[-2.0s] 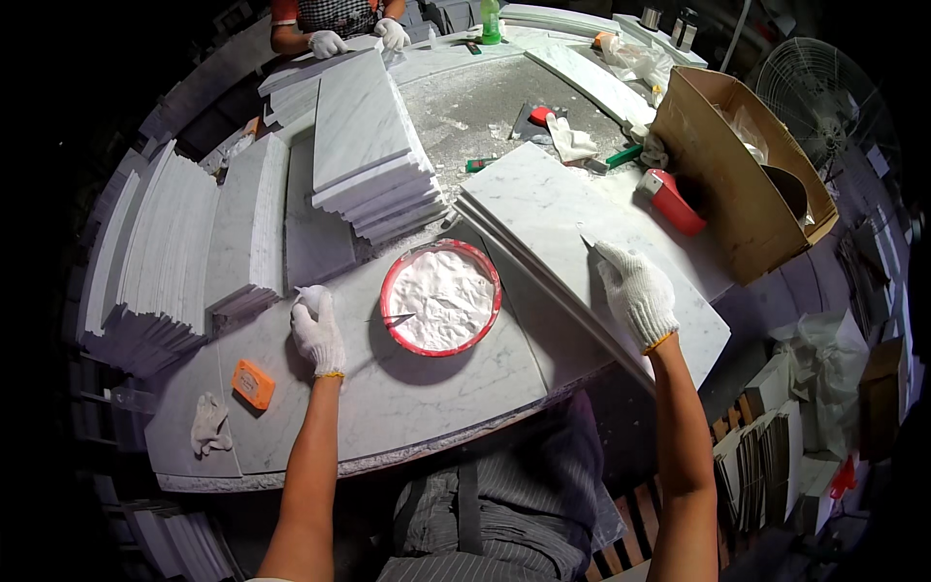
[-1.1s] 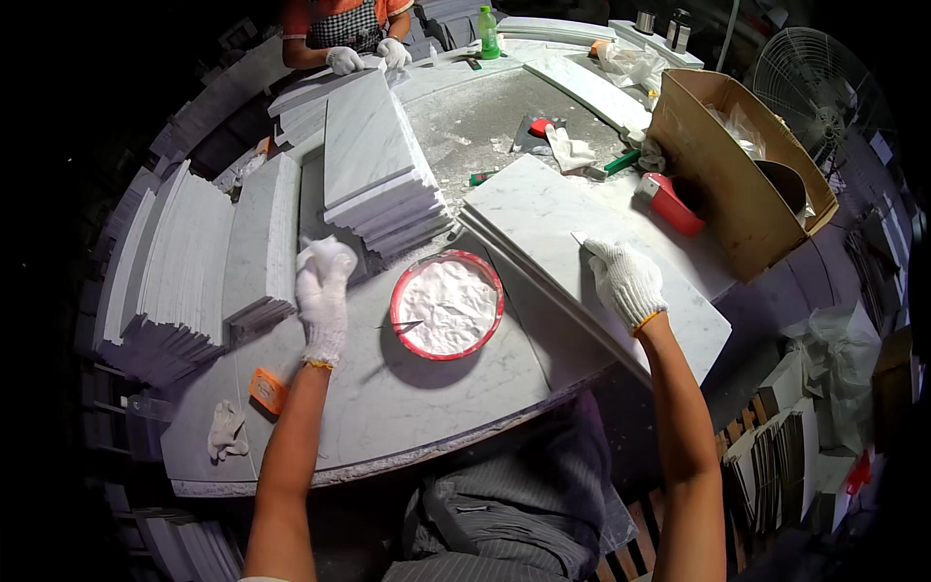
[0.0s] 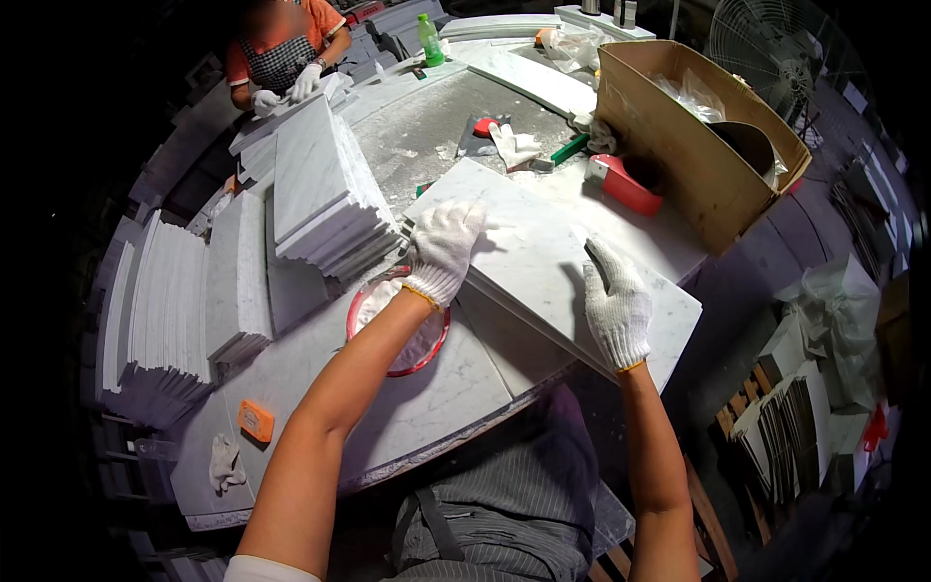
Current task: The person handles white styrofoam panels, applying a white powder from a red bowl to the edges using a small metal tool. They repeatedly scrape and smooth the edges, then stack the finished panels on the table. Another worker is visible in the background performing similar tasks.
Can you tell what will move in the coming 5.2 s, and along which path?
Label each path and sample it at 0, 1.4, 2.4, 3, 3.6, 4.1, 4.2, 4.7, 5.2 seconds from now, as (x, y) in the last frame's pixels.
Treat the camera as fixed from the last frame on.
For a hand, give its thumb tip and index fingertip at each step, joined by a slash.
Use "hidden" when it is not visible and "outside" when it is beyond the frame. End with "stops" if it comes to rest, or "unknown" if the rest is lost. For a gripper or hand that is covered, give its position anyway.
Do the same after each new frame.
flat metal scraper blade: (589, 244) (586, 244) (585, 243) (586, 242) (593, 247) (613, 235) (615, 235) (622, 373) (617, 452)
small white glue bottle: (474, 226) (488, 232) (488, 232) (487, 232) (390, 230) (303, 350) stops
left hand: (487, 230)/(484, 206) (496, 231)/(490, 204) (493, 233)/(490, 207) (494, 234)/(492, 207) (411, 226)/(390, 209) (320, 347)/(302, 341) (323, 350)/(302, 344) (321, 366)/(287, 353) (386, 528)/(380, 511)
right hand: (590, 265)/(595, 240) (588, 266)/(595, 243) (590, 265)/(594, 240) (591, 264)/(596, 241) (594, 264)/(598, 240) (618, 255)/(625, 229) (620, 259)/(630, 230) (590, 415)/(591, 387) (615, 459)/(622, 455)

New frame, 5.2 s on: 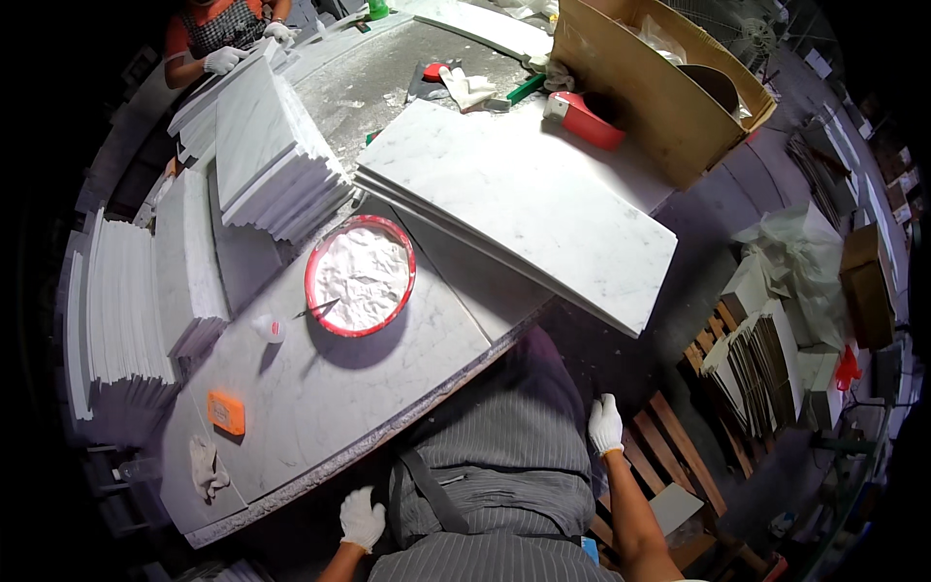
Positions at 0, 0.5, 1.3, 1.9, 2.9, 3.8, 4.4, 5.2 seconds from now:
flat metal scraper blade: (596, 393) (619, 394) (652, 395) (428, 277) (397, 277) (530, 232) (523, 216) (546, 212)
small white glue bottle: (268, 329) (268, 329) (268, 329) (268, 329) (268, 329) (259, 331) (258, 337) (327, 336)
left hand: (379, 506)/(370, 489) (395, 529)/(393, 522) (405, 498)/(403, 492) (322, 397)/(314, 390) (292, 338)/(262, 339) (276, 324)/(256, 325) (274, 328)/(257, 334) (355, 343)/(320, 326)
right hand: (596, 400)/(601, 396) (588, 438)/(594, 424) (671, 382)/(668, 382) (458, 296)/(451, 269) (414, 281)/(413, 269) (560, 245)/(556, 232) (549, 234)/(551, 210) (564, 239)/(558, 218)

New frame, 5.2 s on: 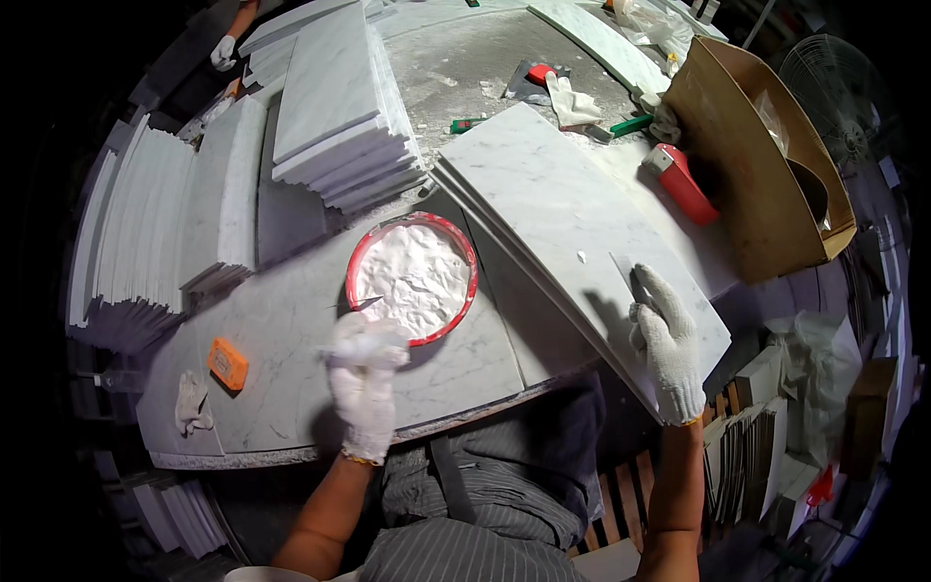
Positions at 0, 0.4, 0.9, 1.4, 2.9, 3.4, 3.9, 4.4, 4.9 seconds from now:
flat metal scraper blade: (628, 276) (595, 280) (591, 278) (594, 282) (624, 273) stops
small white glue bottle: (370, 346) (470, 364) (467, 369) (480, 344) (541, 253) stops
left hand: (392, 349)/(359, 318) (489, 379)/(470, 343) (487, 386)/(468, 348) (501, 360)/(490, 317) (532, 260)/(547, 233) (524, 259)/(548, 235) stops
right hand: (637, 312)/(636, 284) (611, 305)/(611, 279) (608, 306)/(606, 282) (611, 311)/(605, 286) (628, 310)/(637, 279) stops

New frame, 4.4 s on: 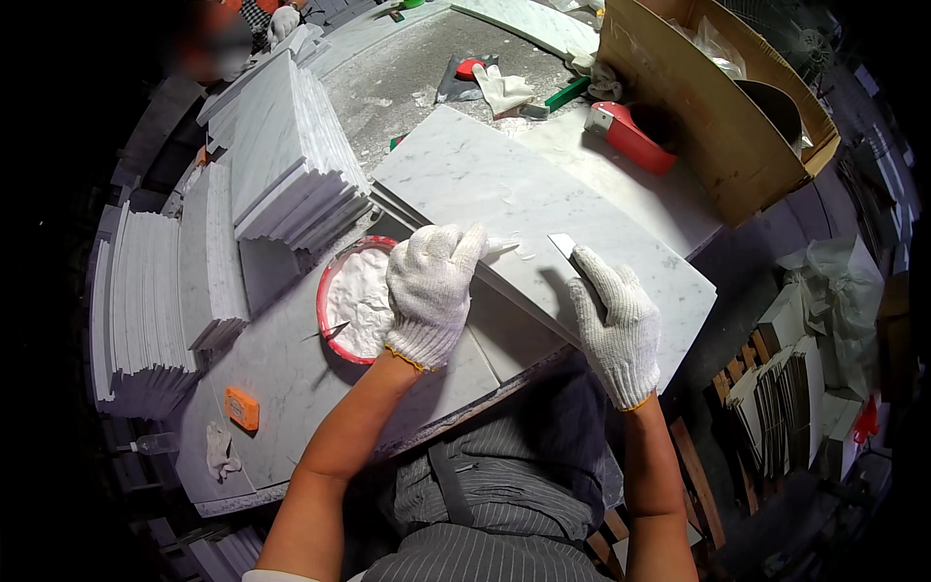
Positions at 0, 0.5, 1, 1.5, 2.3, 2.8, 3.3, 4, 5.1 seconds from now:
flat metal scraper blade: (566, 249) (567, 249) (567, 248) (513, 293) (588, 174) (585, 198) (544, 238) (515, 178) (496, 187)
small white glue bottle: (486, 247) (487, 247) (462, 244) (229, 344) hidden hidden (282, 352) stops
left hand: (462, 260)/(475, 230) (465, 258)/(479, 230) (465, 249)/(461, 227) (232, 338)/(219, 336) (281, 334)/(266, 325) (324, 290)/(305, 246) (518, 213)/(511, 163) (463, 151)/(450, 129) (460, 150)/(449, 125)
right hand: (577, 286)/(583, 252) (580, 286)/(584, 253) (572, 281)/(580, 248) (531, 329)/(549, 274) (596, 206)/(594, 198) (596, 223)/(600, 206) (573, 253)/(572, 233) (548, 198)/(538, 177) (537, 206)/(518, 193)

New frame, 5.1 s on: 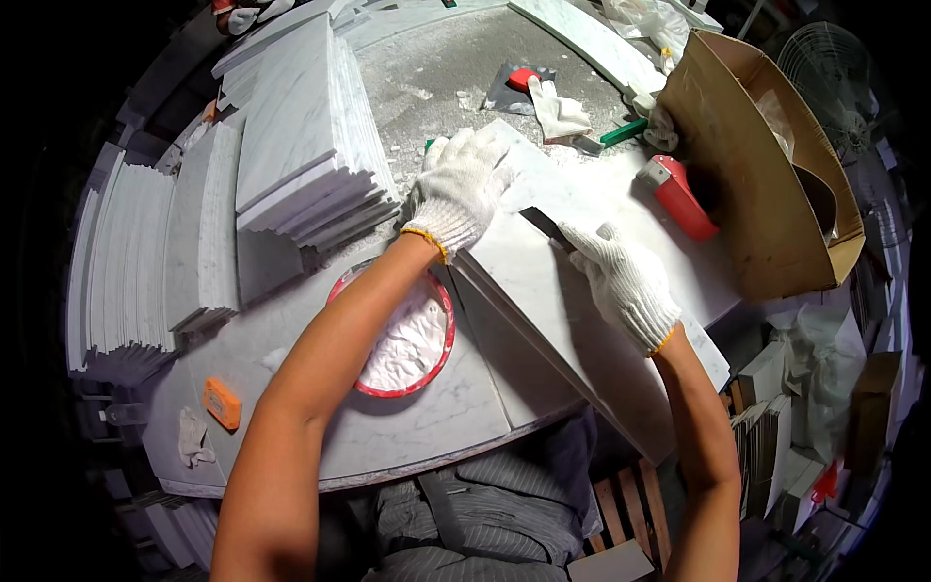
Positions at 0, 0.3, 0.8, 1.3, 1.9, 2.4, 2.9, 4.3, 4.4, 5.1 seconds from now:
flat metal scraper blade: (545, 227) (571, 249) (558, 271) (552, 271) (569, 274) (701, 318) (705, 325) (426, 355) (427, 355) (505, 354)
left hand: (510, 175)/(502, 143) (512, 173)/(506, 142) (508, 169)/(503, 139) (507, 169)/(501, 140) (510, 169)/(502, 144) (550, 212)/(546, 165) (469, 142)/(456, 105) (307, 376)/(273, 370) (306, 376)/(273, 370) (301, 370)/(266, 362)
right hand: (584, 258)/(567, 239) (616, 274)/(596, 249) (601, 299)/(584, 274) (593, 301)/(576, 277) (609, 301)/(594, 280) (700, 356)/(712, 325) (703, 363)/(719, 332) (456, 368)/(455, 350) (456, 368)/(457, 352) (544, 372)/(544, 355)

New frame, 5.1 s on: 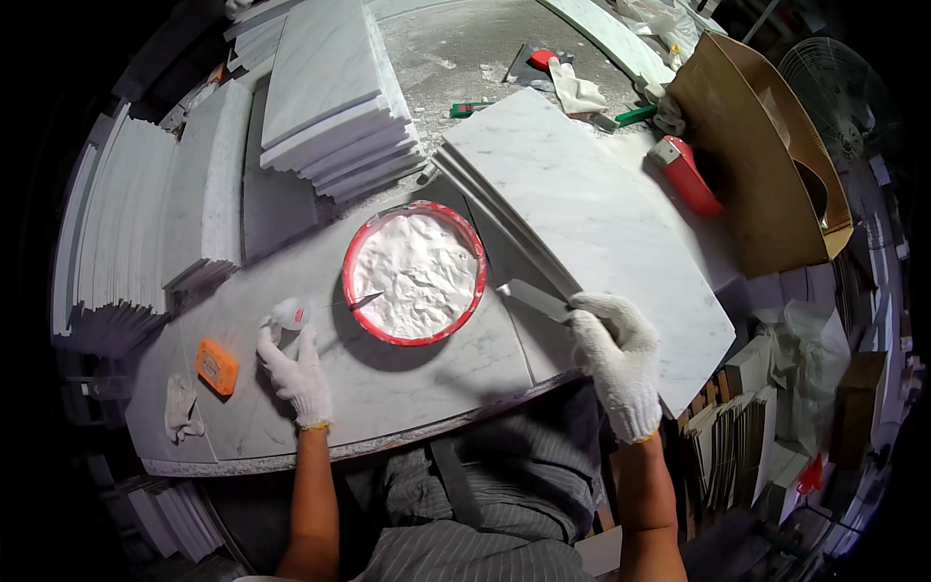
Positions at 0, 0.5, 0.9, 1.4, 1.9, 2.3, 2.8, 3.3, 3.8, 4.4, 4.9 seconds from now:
flat metal scraper blade: (537, 300) (634, 274) (630, 273) (629, 277) (630, 287) (631, 291) (626, 280) (459, 293) (647, 244) (657, 257) (602, 282)
left hand: (306, 330)/(268, 320) (298, 313)/(276, 310) (296, 313)/(278, 315) (295, 315)/(278, 317) (291, 323)/(274, 321) (289, 331)/(272, 322) (293, 325)/(274, 321) (303, 311)/(284, 315) (323, 326)/(282, 314) (313, 353)/(294, 339) (291, 401)/(272, 391)
right hand: (577, 317)/(574, 302) (662, 295)/(661, 286) (658, 294)/(657, 284) (657, 299)/(657, 289) (655, 306)/(657, 299) (657, 309)/(659, 302) (651, 299)/(652, 294) (498, 310)/(498, 276) (670, 269)/(659, 264) (666, 257)/(655, 241) (604, 303)/(594, 281)

